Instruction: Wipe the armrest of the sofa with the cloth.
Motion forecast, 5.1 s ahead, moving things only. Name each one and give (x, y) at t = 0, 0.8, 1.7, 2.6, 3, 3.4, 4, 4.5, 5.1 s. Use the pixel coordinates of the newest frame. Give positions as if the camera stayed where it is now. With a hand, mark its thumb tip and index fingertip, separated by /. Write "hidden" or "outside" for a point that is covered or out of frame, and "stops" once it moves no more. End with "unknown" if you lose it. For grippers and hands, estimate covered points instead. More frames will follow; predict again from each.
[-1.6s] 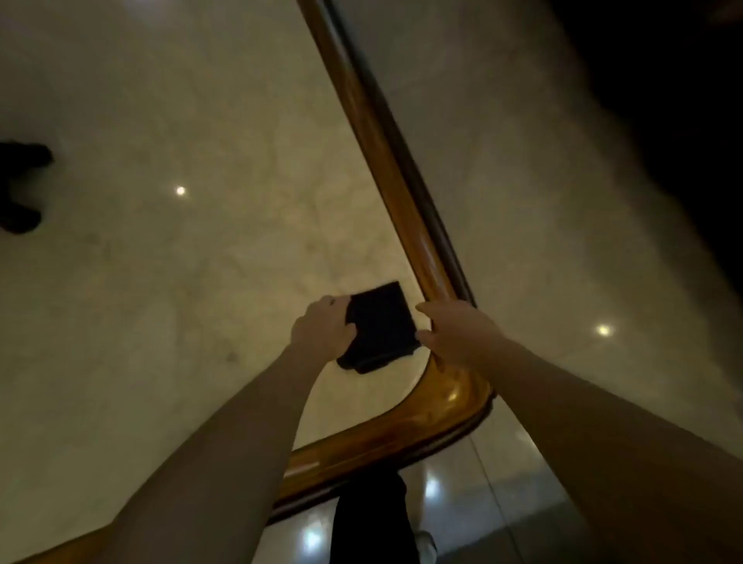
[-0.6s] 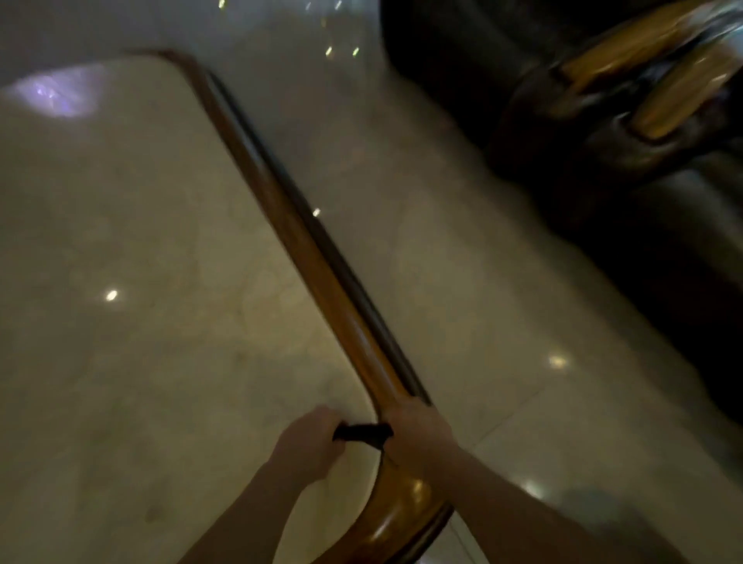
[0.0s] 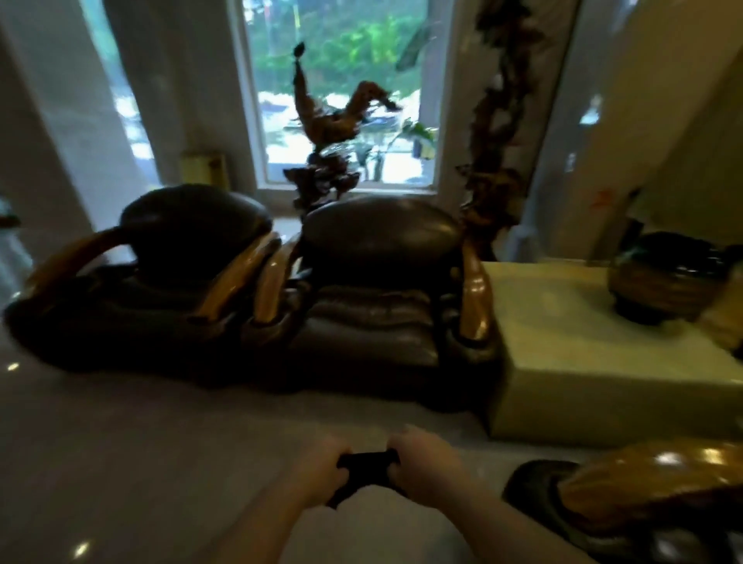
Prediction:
black folded cloth: (368, 471) (487, 340) (478, 290) (485, 290) (481, 282) (481, 284) (477, 283) (474, 274) (471, 265)
left hand: (348, 468)/(353, 467) (478, 316)/(484, 311) (469, 273)/(473, 269) (476, 284)/(480, 285) (472, 275)/(474, 275) (471, 272)/(469, 268) (474, 280)/(468, 274) (473, 270)/(467, 265) (470, 261)/(465, 256)
right hand: (387, 460)/(390, 454) (510, 330)/(510, 327) (494, 279)/(494, 280) (496, 282)/(497, 285) (490, 275)/(490, 277) (490, 274)/(493, 271) (479, 278)/(485, 275) (477, 269)/(480, 266) (472, 259)/(475, 256)

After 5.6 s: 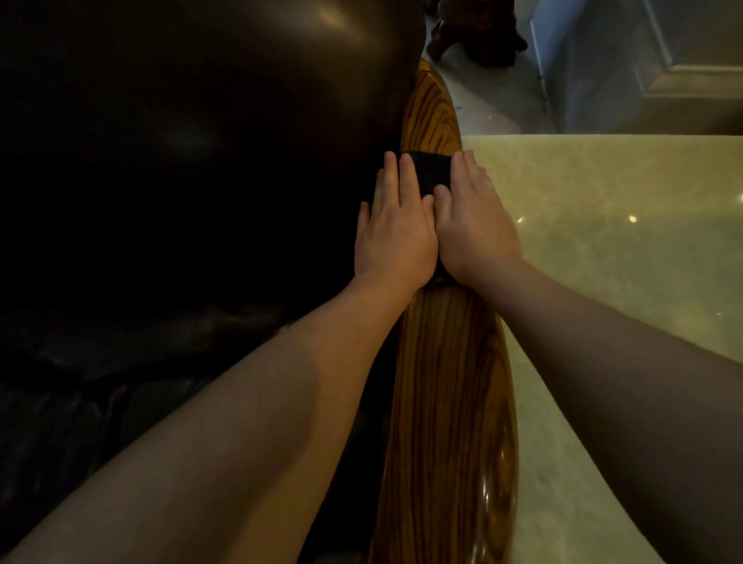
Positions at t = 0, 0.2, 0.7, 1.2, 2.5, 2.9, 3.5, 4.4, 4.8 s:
black folded cloth: (430, 203) (432, 204) (437, 259) (442, 393) (436, 513) (435, 513) (436, 524) hidden hidden
left hand: (429, 194)/(401, 153) (428, 193)/(399, 153) (431, 256)/(406, 212) (433, 393)/(402, 338) (426, 522)/(397, 452) (427, 521)/(397, 454) (428, 484)/(426, 399) unknown
right hand: (440, 184)/(462, 149) (440, 183)/(463, 148) (446, 243)/(466, 197) (455, 382)/(477, 326) (452, 502)/(481, 442) (451, 503)/(478, 445) (447, 488)/(476, 413) unknown

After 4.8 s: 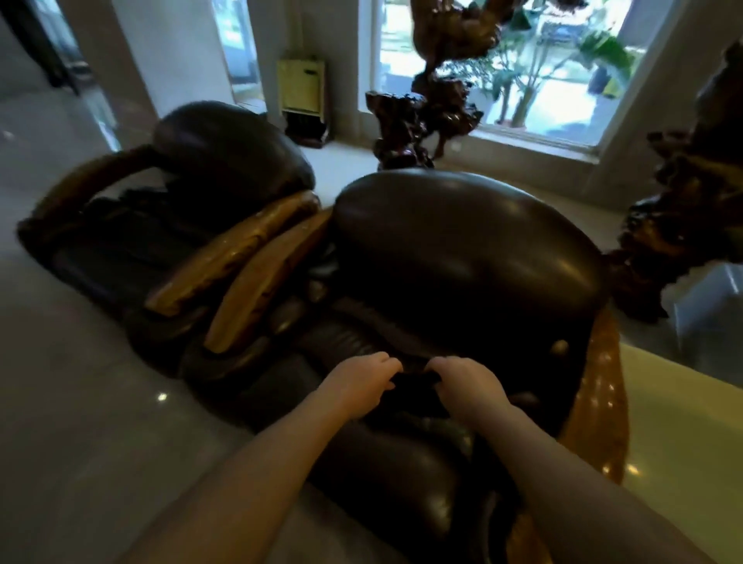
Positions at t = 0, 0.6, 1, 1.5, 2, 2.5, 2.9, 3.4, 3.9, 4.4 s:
black folded cloth: (414, 390) (148, 355) (184, 291) (209, 267) (214, 266) (255, 269) (258, 266) (268, 256) (291, 239) (306, 230)
left hand: (395, 383)/(401, 370) (124, 334)/(139, 327) (170, 287)/(181, 283) (199, 259)/(210, 258) (211, 256)/(220, 258) (255, 250)/(260, 245) (257, 259)/(262, 252) (270, 248)/(273, 237) (295, 229)/(298, 221) (310, 219)/(311, 213)
right hand: (433, 381)/(423, 371) (170, 335)/(166, 331) (199, 287)/(194, 287) (221, 266)/(220, 267) (222, 268)/(221, 267) (275, 260)/(283, 256) (265, 262)/(278, 259) (275, 250)/(291, 248) (297, 230)/(311, 229) (313, 219)/(325, 216)

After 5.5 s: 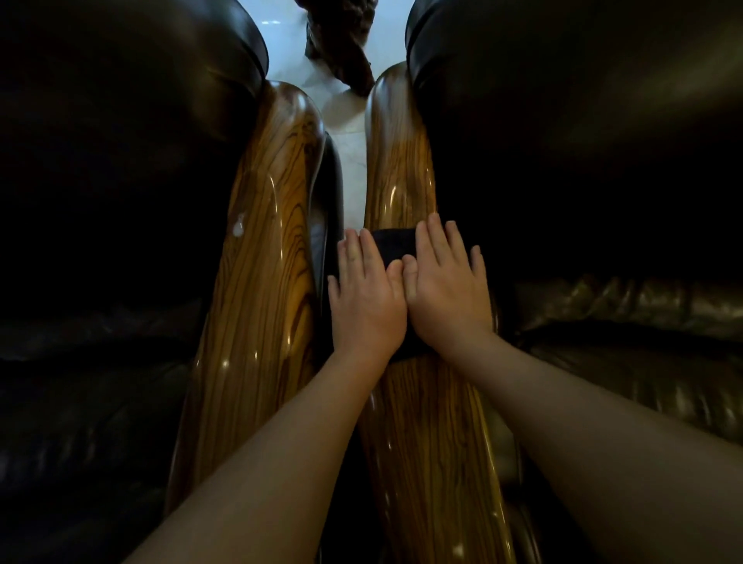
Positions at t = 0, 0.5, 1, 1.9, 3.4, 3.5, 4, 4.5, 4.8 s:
black folded cloth: (403, 291) (423, 405) (429, 437) (436, 434) (445, 489) (433, 507) outside outside (156, 544)
left hand: (395, 260)/(361, 227) (415, 396)/(376, 354) (418, 412)/(385, 365) (400, 394)/(390, 364) (399, 495)/(411, 446) (393, 519)/(407, 459) outside outside (141, 505)/(170, 474)
right hand: (411, 255)/(424, 221) (435, 384)/(449, 340) (437, 401)/(444, 350) (449, 369)/(454, 299) (465, 472)/(442, 430) (460, 506)/(430, 452) outside/(271, 553) outside (170, 529)/(182, 503)

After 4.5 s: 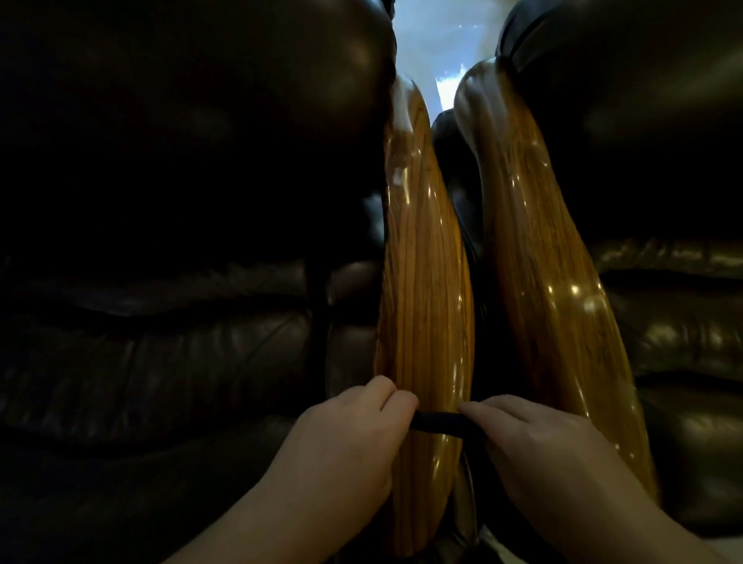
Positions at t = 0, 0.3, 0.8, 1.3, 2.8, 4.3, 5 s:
black folded cloth: (441, 424) (423, 395) (427, 319) (427, 316) (411, 203) (410, 196) (417, 279)
left hand: (407, 425)/(435, 394) (400, 371)/(417, 348) (398, 275)/(402, 241) (413, 330)/(398, 294) (408, 196)/(392, 167) (407, 188)/(395, 160) (415, 281)/(397, 246)
right hand: (486, 514)/(454, 437) (443, 377)/(431, 368) (449, 270)/(444, 254) (434, 329)/(460, 285) (417, 192)/(431, 166) (417, 181)/(416, 159) (427, 273)/(432, 241)

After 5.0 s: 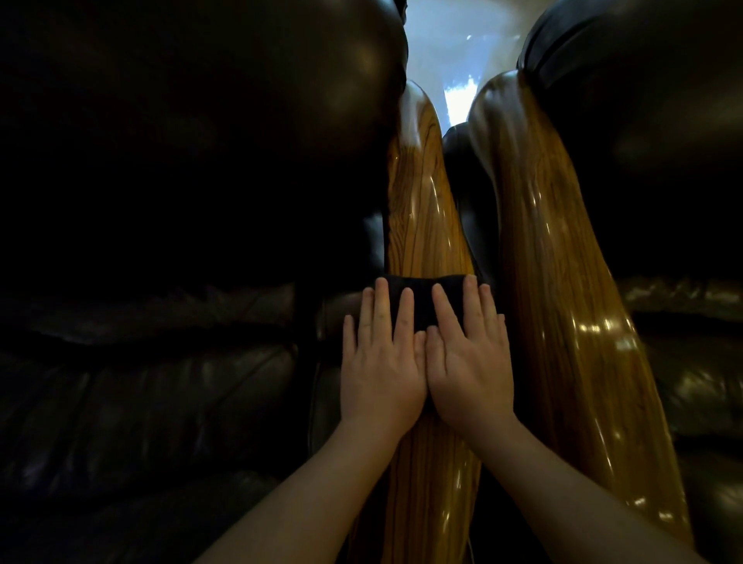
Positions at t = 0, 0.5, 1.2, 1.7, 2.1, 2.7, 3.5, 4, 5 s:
black folded cloth: (421, 331) (427, 392) (428, 397) (430, 407) (436, 418) outside hidden hidden hidden
left hand: (419, 335)/(400, 290) (420, 395)/(399, 346) (415, 352)/(418, 289) (422, 368)/(419, 331) (419, 378)/(427, 352) outside/(415, 524) unknown
right hand: (434, 327)/(441, 285) (436, 386)/(446, 341) (460, 339)/(470, 283) (455, 357)/(453, 332) (454, 377)/(447, 361) outside unknown

